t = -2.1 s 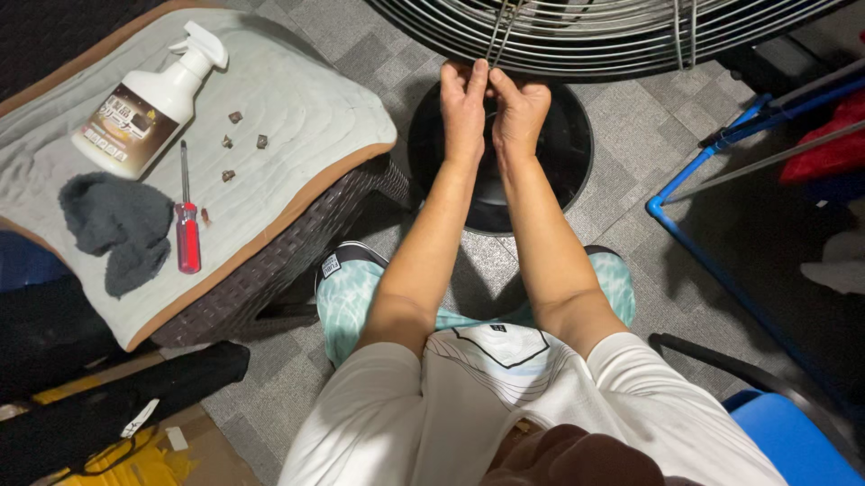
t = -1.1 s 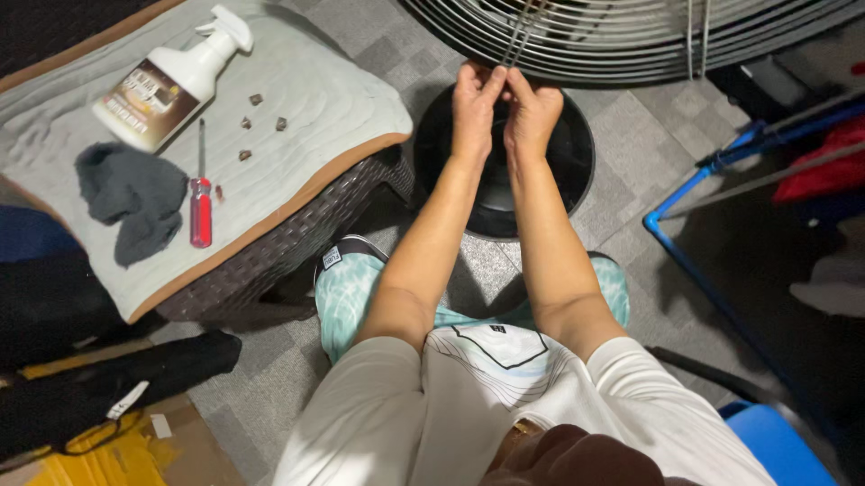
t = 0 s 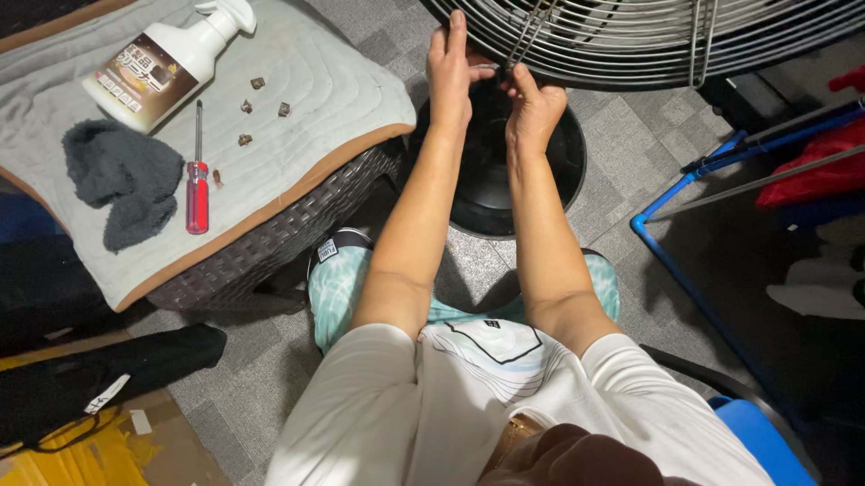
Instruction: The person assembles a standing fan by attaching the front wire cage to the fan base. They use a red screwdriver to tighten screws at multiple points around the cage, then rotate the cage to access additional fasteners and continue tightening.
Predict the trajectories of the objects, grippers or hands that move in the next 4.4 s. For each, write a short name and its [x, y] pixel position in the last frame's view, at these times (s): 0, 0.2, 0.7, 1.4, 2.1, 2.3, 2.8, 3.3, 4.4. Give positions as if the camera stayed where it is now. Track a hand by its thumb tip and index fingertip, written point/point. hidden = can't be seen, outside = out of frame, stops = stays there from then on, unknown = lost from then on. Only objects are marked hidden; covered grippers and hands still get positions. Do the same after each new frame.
red-handled screwdriver: [197, 169] [197, 169] [197, 169] [183, 161] [464, 154] [481, 151] stops
round wire fan cage: [635, 34] [633, 34] [638, 34] [573, 26] [635, 69] stops
left hand: [460, 19]/[471, 30] [486, 37]/[471, 36] [487, 61]/[473, 48] [194, 173]/[174, 166] [460, 176]/[463, 159] [473, 166]/[480, 160] stops

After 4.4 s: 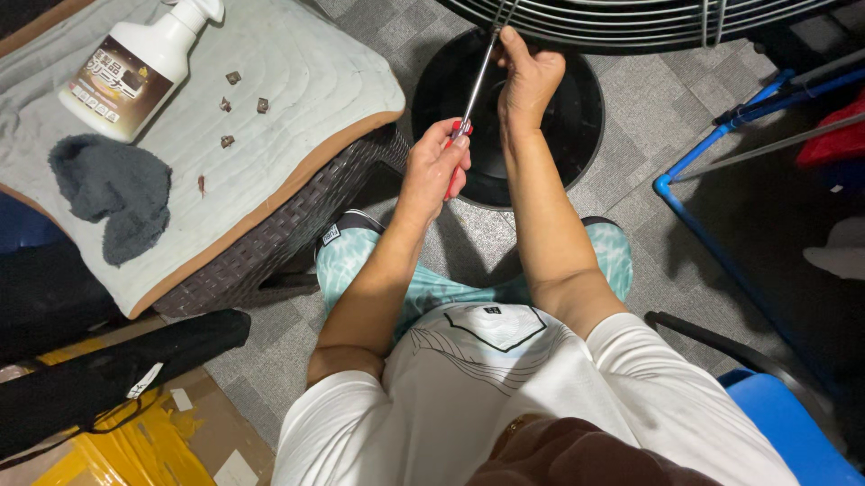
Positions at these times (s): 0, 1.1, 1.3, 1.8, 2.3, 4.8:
red-handled screwdriver: [465, 121] [465, 121] [468, 118] [471, 103] [463, 99] [211, 129]
round wire fan cage: [635, 19] [637, 13] [638, 10] [634, 12] [627, 8] [612, 48]
left hand: [462, 137]/[469, 126] [452, 133]/[470, 126] [471, 134]/[466, 116] [476, 113]/[474, 93] [471, 118]/[460, 90] unknown

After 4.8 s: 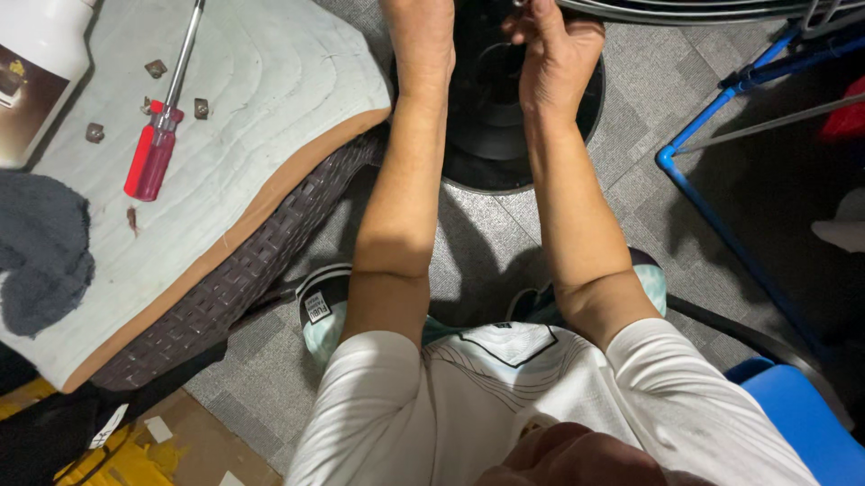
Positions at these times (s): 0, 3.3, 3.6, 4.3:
round wire fan cage: [676, 8] hidden [637, 8] outside
small metal clip: hidden [433, 158] [453, 149] hidden

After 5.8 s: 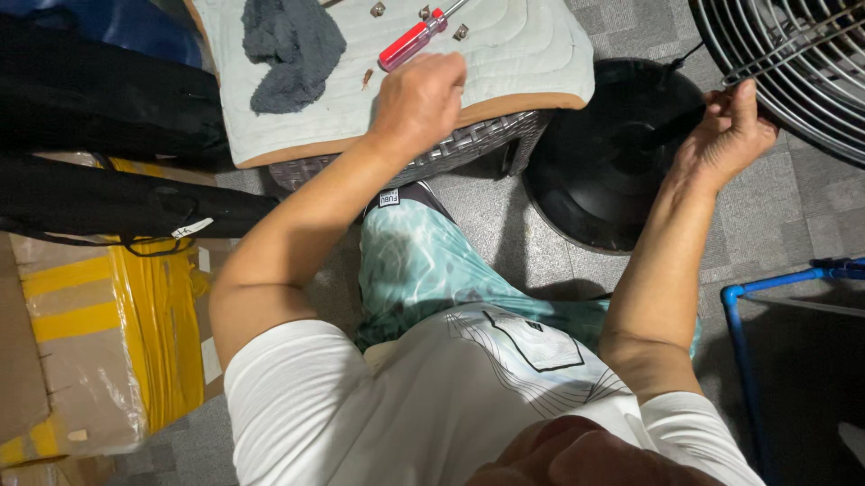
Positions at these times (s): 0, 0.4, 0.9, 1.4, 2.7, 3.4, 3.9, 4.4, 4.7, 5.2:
round wire fan cage: [804, 65] [806, 67] [803, 64] [796, 64] [798, 69] [801, 67] [803, 67] [805, 70] [806, 63] [824, 73]
small metal clip: hidden [447, 82] [447, 82] [447, 82] [445, 82] [448, 77] [448, 77] [448, 77] [448, 74] [544, 84]
left hand: [453, 87]/[452, 83] [444, 73]/[439, 68] [438, 61]/[434, 61] [422, 64]/[427, 61] [439, 91]/[442, 77] [412, 54]/[419, 49] [433, 71]/[432, 68] [435, 71]/[442, 73] [446, 73]/[444, 62] [465, 86]/[458, 72]

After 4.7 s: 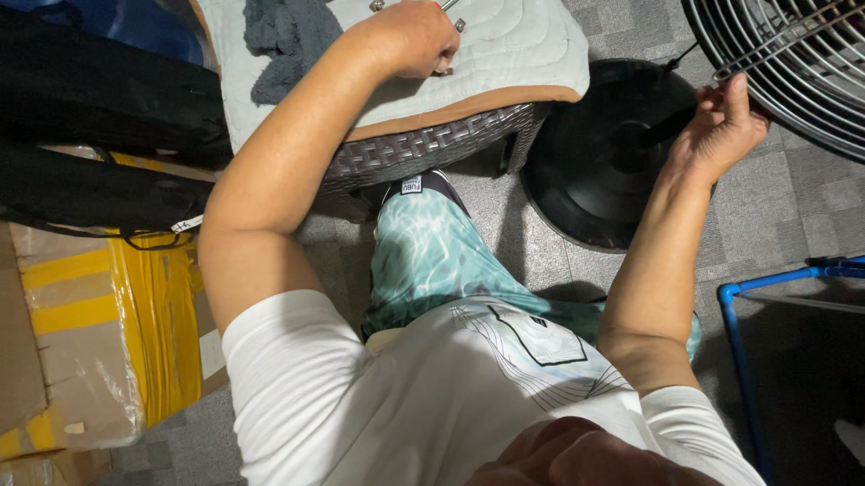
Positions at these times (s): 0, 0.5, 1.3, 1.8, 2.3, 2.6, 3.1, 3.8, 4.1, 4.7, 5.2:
round wire fan cage: [800, 57] [818, 66] [863, 141] [861, 152] outside outside outside outside outside outside outside
small metal clip: [446, 70] [542, 79] [718, 95] [728, 92] [747, 90] [744, 88] hidden hidden hidden hidden hidden
left hand: [444, 69]/[442, 58] [463, 81]/[456, 67] [705, 91]/[711, 91] [714, 91]/[718, 86] [729, 92]/[733, 87] [729, 86]/[731, 82] [736, 80]/[727, 77] [736, 78]/[730, 80] [752, 80]/[743, 71] [762, 81]/[754, 78] [752, 82]/[745, 80]
right hand: [744, 76]/[738, 86] [756, 81]/[743, 99] [758, 92]/[736, 114] [768, 95]/[750, 116] [775, 89]/[754, 119] [771, 88]/[756, 111] [768, 84]/[769, 93] [759, 88]/[753, 92] [765, 87]/[756, 96] [762, 88]/[760, 93] [766, 86]/[766, 88]

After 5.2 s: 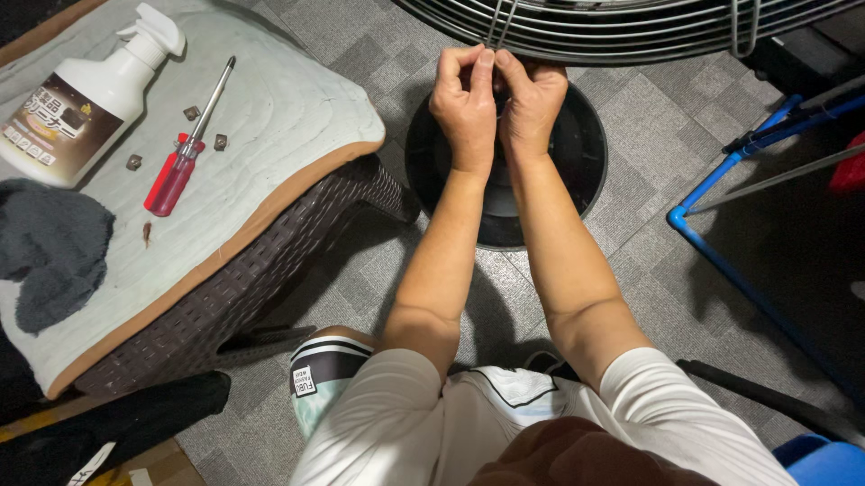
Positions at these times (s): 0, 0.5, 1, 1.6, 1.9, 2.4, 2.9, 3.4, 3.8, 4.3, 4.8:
red-handled screwdriver: [192, 142] [192, 142] [192, 142] [157, 154] [339, 144] [417, 33] [425, 36] [429, 44] [429, 41] stops
round wire fan cage: [622, 26] [624, 25] [597, 5] [603, 27] [607, 33] [603, 15] [605, 14] [607, 17] [603, 16] [604, 17] [611, 17]
small metal clip: hidden [491, 51] [489, 53] [469, 43] [473, 39] [472, 48] [480, 51] [480, 43] [481, 44] [482, 45] hidden
left hand: [487, 55]/[481, 55] [484, 58]/[478, 42] [260, 155]/[253, 131] [149, 172]/[134, 169] [366, 182]/[362, 173] [453, 34]/[439, 29] [469, 31]/[449, 38] [474, 52]/[458, 43] [471, 44]/[464, 42] [471, 41]/[465, 47] [475, 40]/[471, 43]
right hand: [500, 51]/[503, 52] [504, 49]/[507, 57] [499, 54]/[512, 59] [482, 43]/[497, 44] [487, 38]/[499, 38] [483, 47]/[495, 50] [489, 48]/[489, 50] [491, 45]/[490, 58] [485, 49]/[485, 50] stops

